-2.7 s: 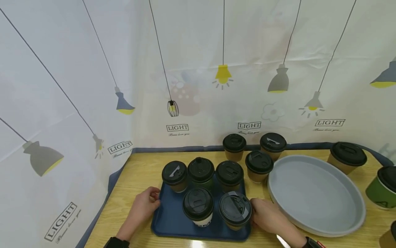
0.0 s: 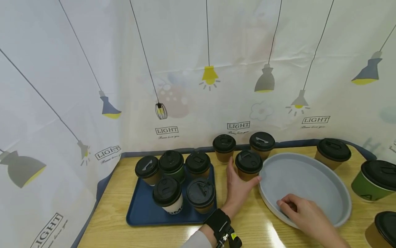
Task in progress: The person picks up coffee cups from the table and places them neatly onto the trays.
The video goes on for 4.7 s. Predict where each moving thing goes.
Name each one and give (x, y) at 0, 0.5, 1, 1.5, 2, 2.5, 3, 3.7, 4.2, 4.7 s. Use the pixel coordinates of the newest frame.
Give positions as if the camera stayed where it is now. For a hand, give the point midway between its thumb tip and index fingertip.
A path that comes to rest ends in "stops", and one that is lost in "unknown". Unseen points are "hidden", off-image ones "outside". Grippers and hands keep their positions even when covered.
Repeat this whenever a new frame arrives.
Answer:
brown coffee cup with black lid: (248, 165) (248, 165) (249, 164) (243, 159) (199, 157) (152, 159) (125, 178) (136, 194) (141, 196) (141, 195)
left hand: (243, 163) (248, 161) (249, 159) (244, 155) (204, 153) (159, 155) (134, 171) (140, 188) (138, 194) (133, 201)
right hand: (274, 199) (273, 202) (273, 203) (272, 202) (268, 198) (260, 199) (256, 199) (258, 200) (249, 200) (218, 201)

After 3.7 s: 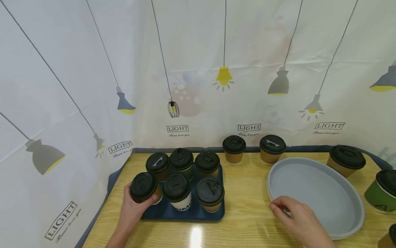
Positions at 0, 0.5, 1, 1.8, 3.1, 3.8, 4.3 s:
dark blue rectangular tray: (182, 192) (182, 192) (181, 192) (164, 183) stops
brown coffee cup with black lid: (146, 189) (150, 191) (150, 191) (134, 183) stops
left hand: (150, 184) (147, 189) (142, 196) (129, 189) (182, 168) (254, 184) (265, 183)
right hand: (266, 203) (257, 202) (226, 201) (206, 193) (331, 179) (343, 184) (337, 186)

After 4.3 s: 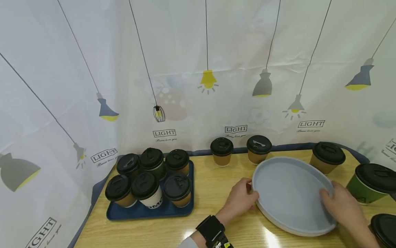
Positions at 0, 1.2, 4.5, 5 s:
round grey tray: (295, 195) (253, 199) stops
left hand: (253, 183) (215, 189) stops
right hand: (321, 182) (276, 179) unknown

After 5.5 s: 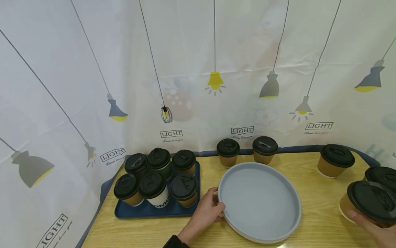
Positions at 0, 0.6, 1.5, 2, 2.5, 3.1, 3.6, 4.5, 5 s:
brown coffee cup with black lid: (368, 205) (327, 183) (283, 173) (279, 175) (278, 176) (278, 176) stops
right hand: (359, 191) (309, 175) (280, 170) (276, 173) (276, 173) (276, 173) (318, 166) unknown

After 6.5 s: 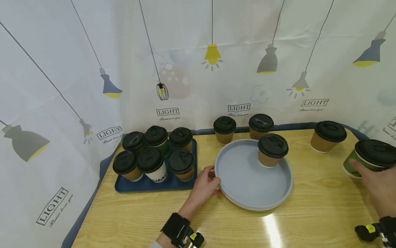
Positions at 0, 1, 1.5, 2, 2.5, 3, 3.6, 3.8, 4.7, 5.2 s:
brown coffee cup with black lid: (272, 150) (272, 150) (272, 150) (272, 150) (272, 150) (272, 150) (272, 150) (272, 150) (270, 149) (258, 145)
green coffee cup with black lid: (370, 158) (359, 156) (343, 157) (325, 158) (302, 165) (288, 171) (285, 174) (284, 174) (284, 171) (282, 160)
right hand: (372, 155) (341, 151) (326, 153) (310, 155) (290, 163) (279, 168) (276, 171) (277, 171) (285, 172) (313, 163)

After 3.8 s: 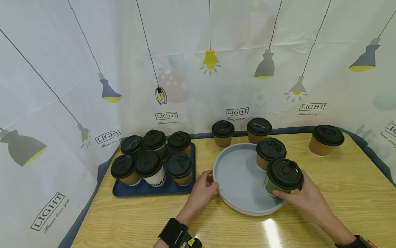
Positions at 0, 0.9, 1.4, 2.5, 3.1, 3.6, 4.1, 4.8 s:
brown coffee cup with black lid: (270, 154) (269, 152) (256, 149) (247, 147) (239, 148) stops
green coffee cup with black lid: (283, 178) (282, 175) (280, 163) (275, 155) (267, 150) stops
left hand: (216, 173) (216, 172) (216, 173) (212, 161) (213, 166) stops
right hand: (276, 175) (284, 176) (312, 167) (339, 143) (326, 135) (323, 135) (322, 137) (318, 140)

